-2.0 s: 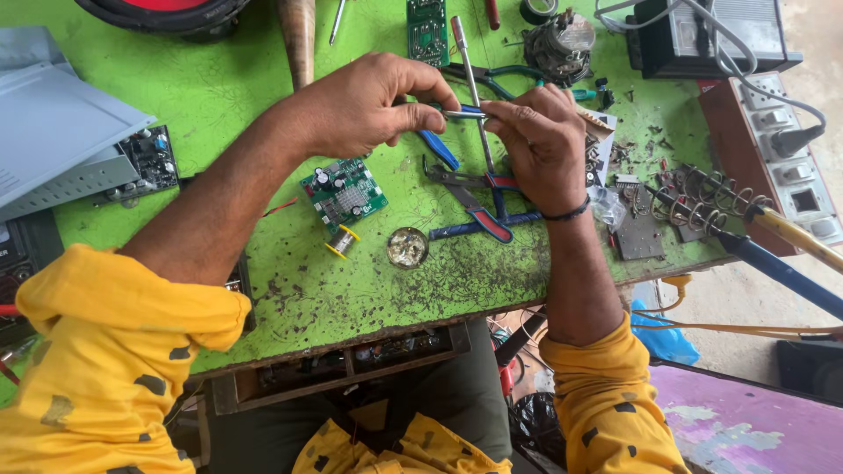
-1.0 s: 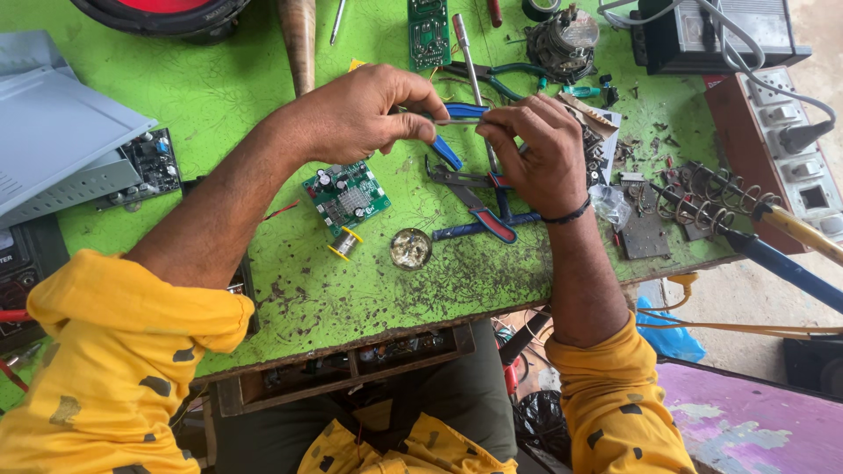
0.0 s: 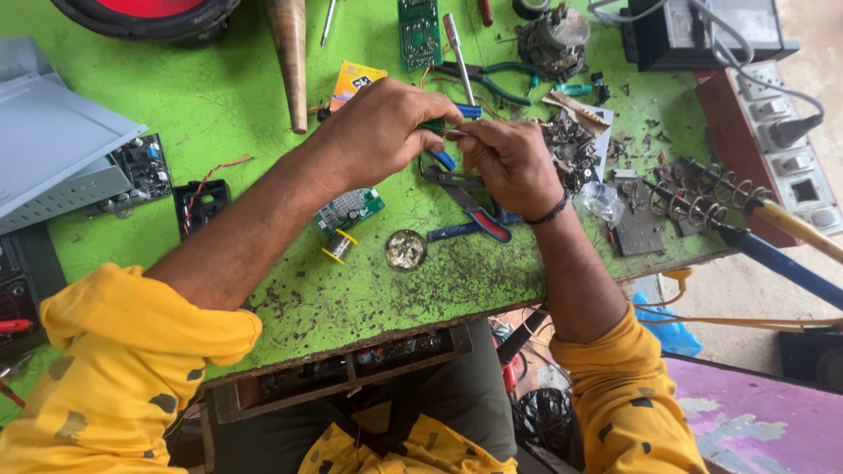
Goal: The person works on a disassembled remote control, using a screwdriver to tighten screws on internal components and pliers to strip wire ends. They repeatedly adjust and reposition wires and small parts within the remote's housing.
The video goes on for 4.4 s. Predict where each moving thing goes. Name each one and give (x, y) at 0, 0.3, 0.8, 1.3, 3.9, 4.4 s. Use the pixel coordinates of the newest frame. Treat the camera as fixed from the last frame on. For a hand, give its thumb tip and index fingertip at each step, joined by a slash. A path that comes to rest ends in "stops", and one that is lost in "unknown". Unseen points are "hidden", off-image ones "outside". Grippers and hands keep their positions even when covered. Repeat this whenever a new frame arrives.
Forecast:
green-handled screwdriver: (444, 128) (438, 80) (457, 101) (441, 194) (323, 411) (327, 418)
left hand: (434, 135)/(459, 113) (452, 98)/(444, 77) (466, 120)/(456, 99) (469, 201)/(443, 184) (323, 377)/(351, 365) (330, 383)/(353, 373)
right hand: (463, 138)/(455, 138) (501, 91)/(524, 55) (477, 111)/(486, 100) (461, 175)/(472, 190) (360, 144)/(377, 159) (339, 363)/(332, 358)

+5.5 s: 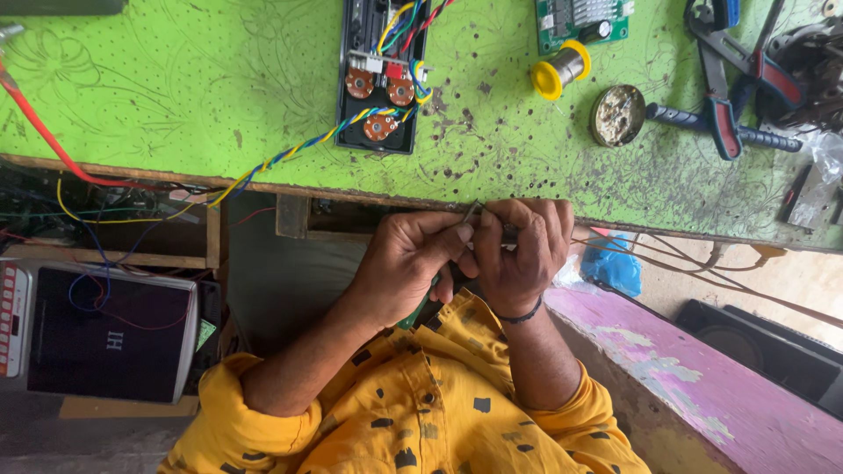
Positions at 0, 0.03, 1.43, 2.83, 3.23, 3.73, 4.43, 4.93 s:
right hand: (489, 210)/(497, 209) (489, 210)/(496, 209) (491, 209)/(496, 210) (493, 210)/(501, 211) (495, 210)/(501, 211) (490, 209)/(499, 208) (501, 217)/(487, 196) (516, 220)/(506, 208)

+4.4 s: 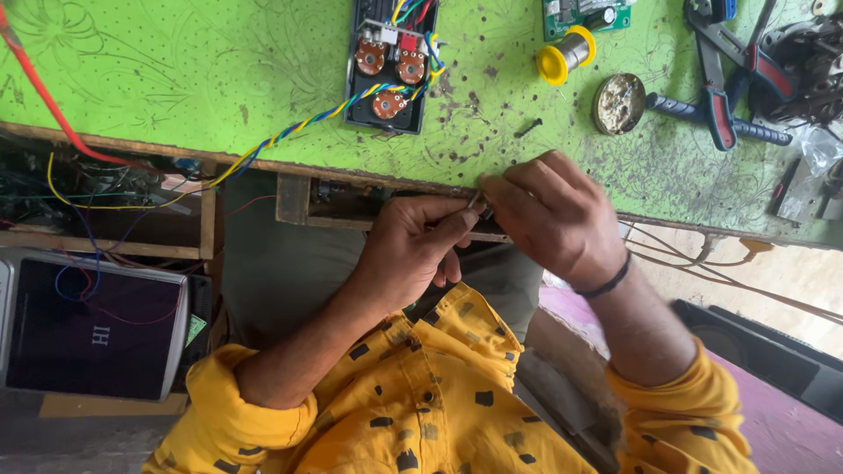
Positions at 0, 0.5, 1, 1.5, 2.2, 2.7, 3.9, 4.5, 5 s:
green-handled screwdriver: (450, 240) (442, 251) (447, 244) (448, 244) (452, 241) (458, 239) (460, 231) (456, 219) (479, 260)
left hand: (471, 214)/(487, 217) (476, 208)/(482, 232) (477, 209)/(483, 231) (476, 211)/(489, 223) (477, 213)/(490, 218) (476, 217)/(488, 219) (475, 218)/(482, 210) (464, 212)/(471, 212) (484, 229)/(489, 225)
right hand: (498, 202)/(485, 179) (513, 205)/(503, 192) (509, 192)/(502, 176) (506, 205)/(500, 191) (493, 199)/(494, 192) (491, 203)/(494, 194) (503, 191)/(515, 185) (503, 187)/(505, 180) (502, 292)/(513, 257)

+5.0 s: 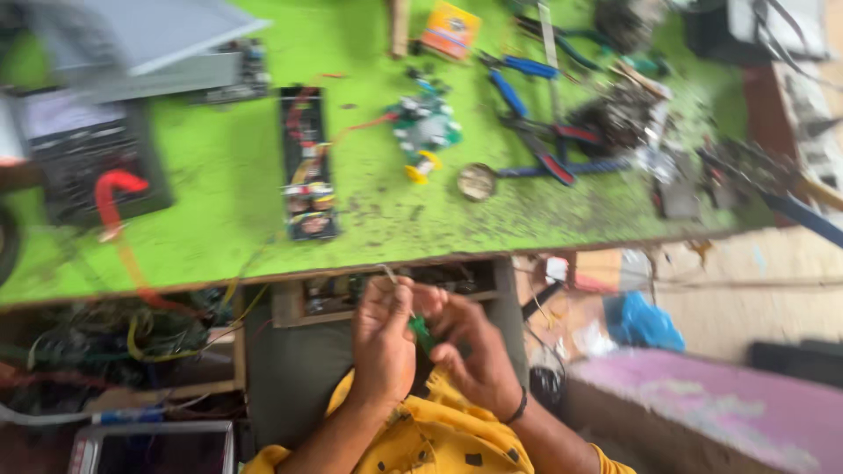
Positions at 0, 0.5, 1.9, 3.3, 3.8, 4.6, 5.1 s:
green-handled screwdriver: (414, 316) (632, 228) (629, 188) (658, 194) (591, 200) (553, 182) (553, 182)
left hand: (409, 291)/(414, 288) (617, 155)/(608, 114) (599, 143)/(630, 101) (627, 159)/(662, 91) (416, 123)/(412, 113) (422, 73)/(404, 62) (422, 60)/(413, 46)
right hand: (439, 337)/(443, 308) (617, 239)/(635, 222) (623, 192)/(636, 177) (663, 192)/(659, 182) (592, 210)/(601, 194) (550, 190)/(561, 174) (551, 191)/(560, 175)

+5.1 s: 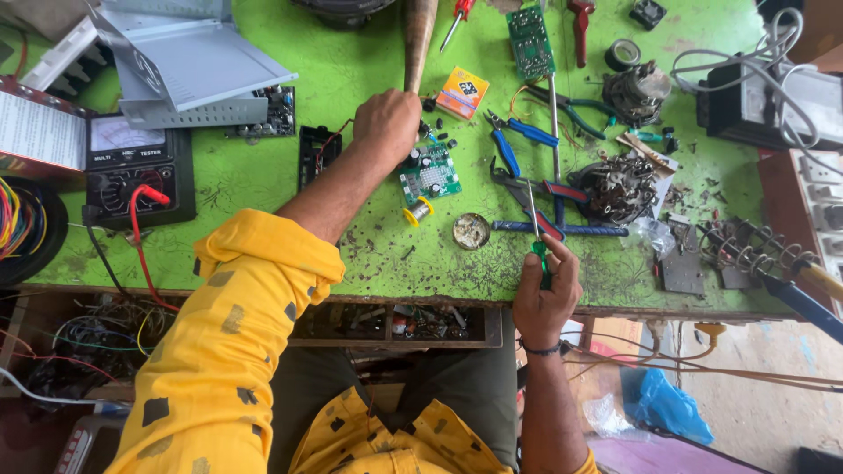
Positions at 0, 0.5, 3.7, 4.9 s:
green-handled screwdriver: (539, 245) (568, 255) (490, 287) (461, 298)
black plastic housing with wires and potentiometers: (317, 171) (317, 171) (317, 171) (362, 212)
left hand: (422, 119)/(415, 106) (456, 206)/(459, 200) outside (338, 247)/(323, 216)
right hand: (535, 254)/(547, 239) (579, 269)/(585, 253) (498, 299)/(540, 290) (472, 304)/(505, 304)

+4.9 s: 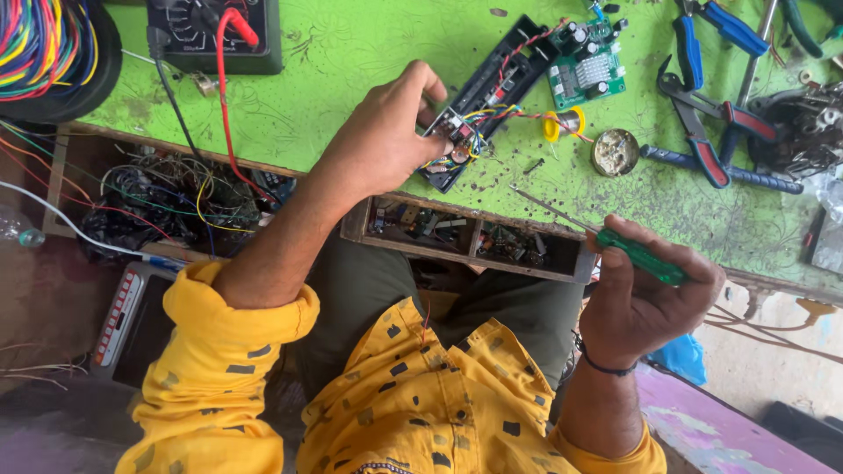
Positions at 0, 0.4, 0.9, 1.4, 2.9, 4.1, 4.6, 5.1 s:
green-handled screwdriver: (602, 236) (594, 225) (588, 227) (574, 210) (511, 183) (503, 172) (497, 159) (492, 156)
black plastic housing with wires and potentiometers: (485, 103) (480, 100) (469, 59) (410, 62) (421, 69) stops
left hand: (446, 143)/(435, 99) (453, 147)/(432, 98) (435, 117)/(420, 86) (424, 132)/(426, 73) (426, 130)/(429, 78) (429, 127)/(432, 81) (433, 138)/(428, 81) (434, 136)/(429, 82)
right hand: (616, 246)/(661, 255) (606, 235)/(655, 235) (602, 239)/(646, 241) (587, 226)/(649, 219) (514, 196)/(549, 186) (499, 180)/(538, 180) (503, 156)/(555, 162) (493, 151)/(549, 142)

